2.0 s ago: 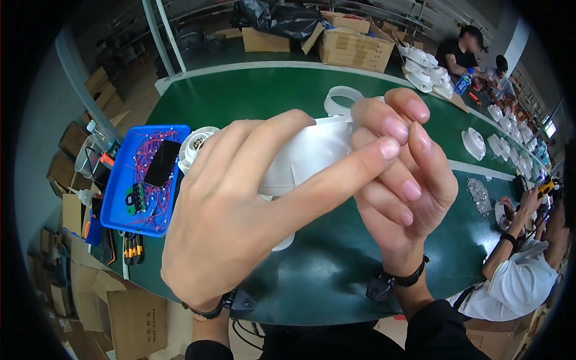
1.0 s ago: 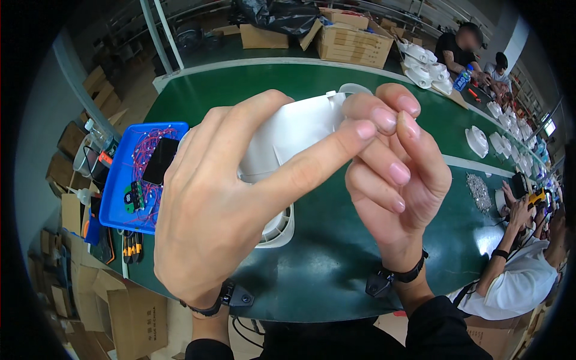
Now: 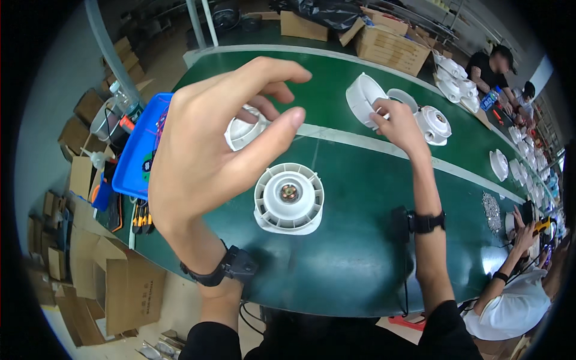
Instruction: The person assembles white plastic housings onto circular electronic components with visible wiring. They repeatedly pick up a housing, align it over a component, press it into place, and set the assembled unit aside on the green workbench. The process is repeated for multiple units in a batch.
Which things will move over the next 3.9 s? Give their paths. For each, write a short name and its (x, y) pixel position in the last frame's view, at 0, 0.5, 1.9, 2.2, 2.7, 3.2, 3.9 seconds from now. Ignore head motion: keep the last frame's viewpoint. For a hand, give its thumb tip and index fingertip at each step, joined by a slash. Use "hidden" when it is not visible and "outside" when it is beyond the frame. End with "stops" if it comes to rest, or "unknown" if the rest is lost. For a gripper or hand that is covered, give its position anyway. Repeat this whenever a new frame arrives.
white plastic ring housing: (366, 100) hidden (303, 82) stops
white plastic ring housing: hidden (245, 160) (245, 160) (219, 137) (268, 175) (415, 136) (396, 145)
left hand: (286, 117)/(297, 77) (259, 98)/(271, 77) (156, 97)/(164, 92) (153, 91)/(161, 98) (204, 92)/(217, 89) (320, 127)/(312, 105) (371, 168)/(365, 147)
right hand: (372, 114)/(375, 112) (306, 154)/(304, 154) (275, 127)/(281, 115) (252, 122)/(254, 116) (276, 150)/(271, 142) (361, 128)/(346, 115) (427, 160)/(427, 88)

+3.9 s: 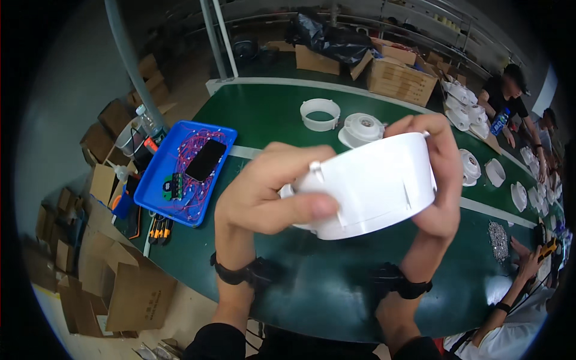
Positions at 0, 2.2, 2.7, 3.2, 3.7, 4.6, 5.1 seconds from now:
white plastic ring housing: (369, 186) (545, 222) (525, 194) hidden (454, 126) (455, 108) (370, 133)
right hand: (398, 198)/(403, 130) (381, 153)/(395, 185) (402, 159)/(429, 106) (404, 166)/(424, 73) (309, 224)/(398, 68) (347, 225)/(390, 80) (427, 157)/(417, 63)

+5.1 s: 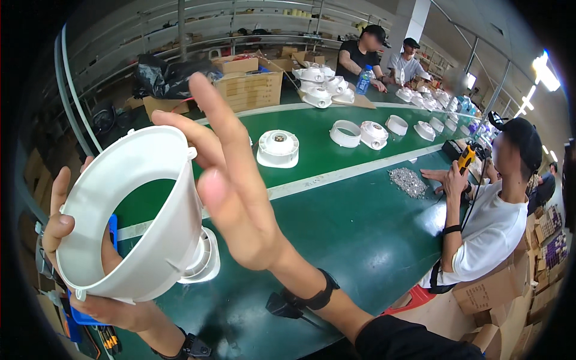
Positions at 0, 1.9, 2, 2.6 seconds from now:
white plastic ring housing: (131, 216) (147, 201) stops
left hand: (66, 305)/(58, 199) (120, 195)/(116, 179) (120, 194)/(116, 178) (105, 197)/(102, 183)
right hand: (189, 207)/(195, 87) (210, 198)/(206, 193) (207, 202)/(202, 197) (174, 209)/(175, 208)

